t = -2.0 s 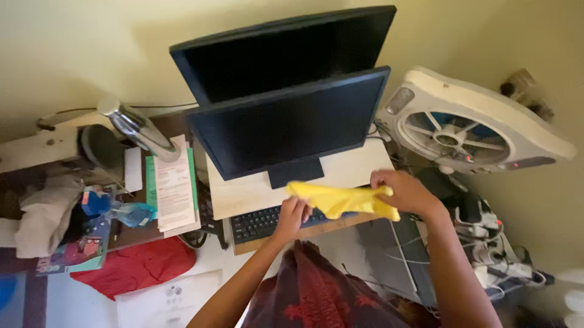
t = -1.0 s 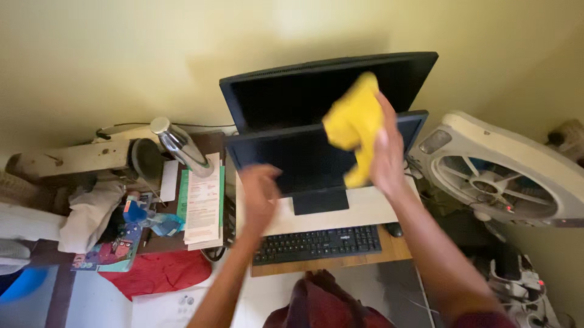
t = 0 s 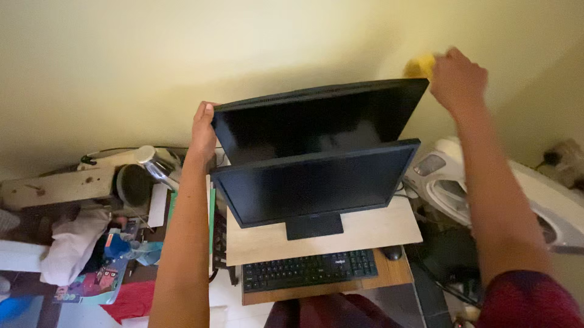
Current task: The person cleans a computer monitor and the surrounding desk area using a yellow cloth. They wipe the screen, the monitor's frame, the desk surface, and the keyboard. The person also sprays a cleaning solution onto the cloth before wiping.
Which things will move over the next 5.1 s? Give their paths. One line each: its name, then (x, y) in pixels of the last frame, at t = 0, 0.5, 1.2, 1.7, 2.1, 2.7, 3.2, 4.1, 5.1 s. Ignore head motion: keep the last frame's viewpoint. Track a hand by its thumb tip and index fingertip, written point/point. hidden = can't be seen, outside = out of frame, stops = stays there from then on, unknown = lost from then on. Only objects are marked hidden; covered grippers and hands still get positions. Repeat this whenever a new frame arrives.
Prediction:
yellow cloth: (422, 67) (330, 113) (310, 121) (278, 140) (302, 146) (244, 125) (399, 118) (250, 122) (250, 162)
left hand: (208, 104)/(220, 109) (210, 105)/(221, 110) (221, 110)/(229, 110) (221, 112)/(227, 107) (222, 112)/(228, 107) (221, 109)/(228, 104) (216, 111)/(225, 108) (213, 112)/(223, 111) (206, 165)/(221, 168)
right hand: (428, 78)/(429, 70) (351, 118)/(344, 121) (313, 135)/(293, 140) (264, 151)/(258, 153) (301, 155)/(293, 155) (270, 136)/(254, 130) (413, 122)/(392, 117) (282, 128)/(269, 125) (266, 161)/(242, 155)

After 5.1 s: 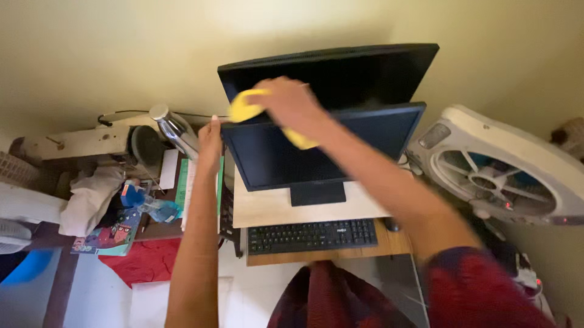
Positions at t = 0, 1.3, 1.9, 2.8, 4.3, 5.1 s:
yellow cloth: (255, 108) (386, 124) (347, 113) (270, 164) (301, 178) (282, 184)
left hand: (215, 120)/(229, 126) (226, 121)/(236, 119) (229, 122)/(237, 118) (229, 121)/(232, 118) (226, 121)/(230, 118) (228, 121)/(235, 127)
right hand: (270, 107)/(249, 100) (396, 129)/(396, 128) (342, 129)/(352, 111) (284, 176)/(271, 169) (309, 191)/(301, 181) (281, 202)/(280, 187)

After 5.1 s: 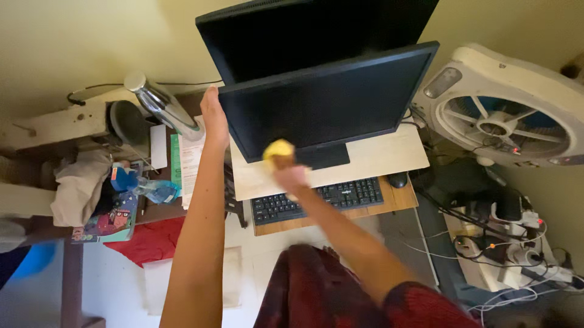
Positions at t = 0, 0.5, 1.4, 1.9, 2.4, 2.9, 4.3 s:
yellow cloth: (279, 153) (346, 134) (350, 101) (291, 84) (382, 66) (350, 156) (258, 159)
left hand: (211, 87)/(221, 95) (206, 85)/(209, 85) (210, 88)/(220, 95) (219, 90)/(223, 83) (242, 82)/(244, 82) (243, 80)/(244, 78) (249, 81)/(243, 81)
right hand: (280, 172)/(278, 156) (345, 147)/(347, 143) (327, 113)/(336, 96) (275, 112)/(282, 87) (369, 91)/(378, 62) (345, 156)/(359, 142) (252, 167)/(247, 162)

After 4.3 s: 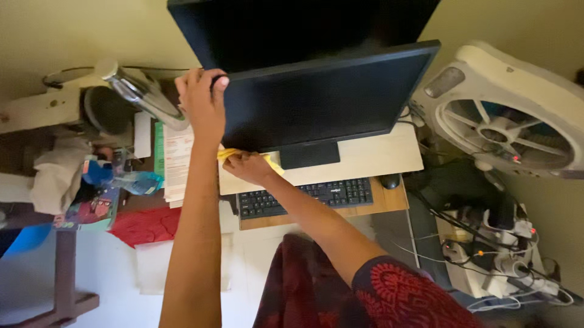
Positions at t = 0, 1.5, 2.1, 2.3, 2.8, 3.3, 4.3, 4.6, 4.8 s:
yellow cloth: (245, 157) (325, 180) (294, 181) (301, 180) (285, 184) (302, 192) (328, 213) (296, 208) (266, 215)
wooden sliding keyboard tray: (325, 212) (325, 212) (325, 212) (325, 212) (325, 212) (321, 215) (326, 226) stops
left hand: (228, 78)/(222, 77) (281, 186)/(284, 161) (281, 186)/(270, 163) (286, 187)/(275, 166) (257, 210)/(236, 203) (260, 218)/(235, 220) (269, 238)/(247, 234) (264, 233)/(245, 215) (263, 226)/(248, 215)
right hand: (237, 164)/(233, 159) (321, 155)/(322, 140) (283, 164)/(278, 149) (298, 174)/(285, 166) (275, 180)/(266, 160) (307, 197)/(300, 182) (331, 213)/(330, 201) (294, 217)/(296, 203) (270, 225)/(262, 215)

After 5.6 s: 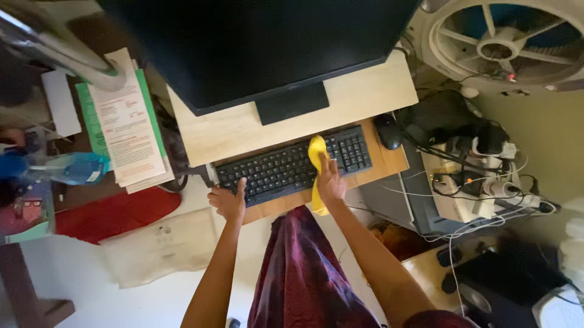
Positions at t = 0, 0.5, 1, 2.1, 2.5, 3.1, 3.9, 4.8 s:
yellow cloth: (318, 166) (330, 165) (320, 173) (296, 168) (300, 170) (290, 176) (306, 198) (311, 213)
blue spray bottle: (59, 169) (59, 169) (59, 169) (59, 169) (59, 169) (59, 169) (50, 173) (224, 234)
left hand: (247, 182)/(218, 189) (256, 187)/(215, 190) (256, 191)/(218, 194) (281, 200)/(265, 150) (281, 201)/(264, 150) (272, 209)/(251, 179) (21, 149)/outside (284, 221)/(267, 211)
right hand: (317, 174)/(319, 154) (328, 158)/(331, 146) (319, 157)/(320, 150) (304, 179)/(293, 168) (296, 173)/(298, 163) (306, 182)/(305, 174) (296, 183)/(300, 172) (321, 178)/(297, 174)

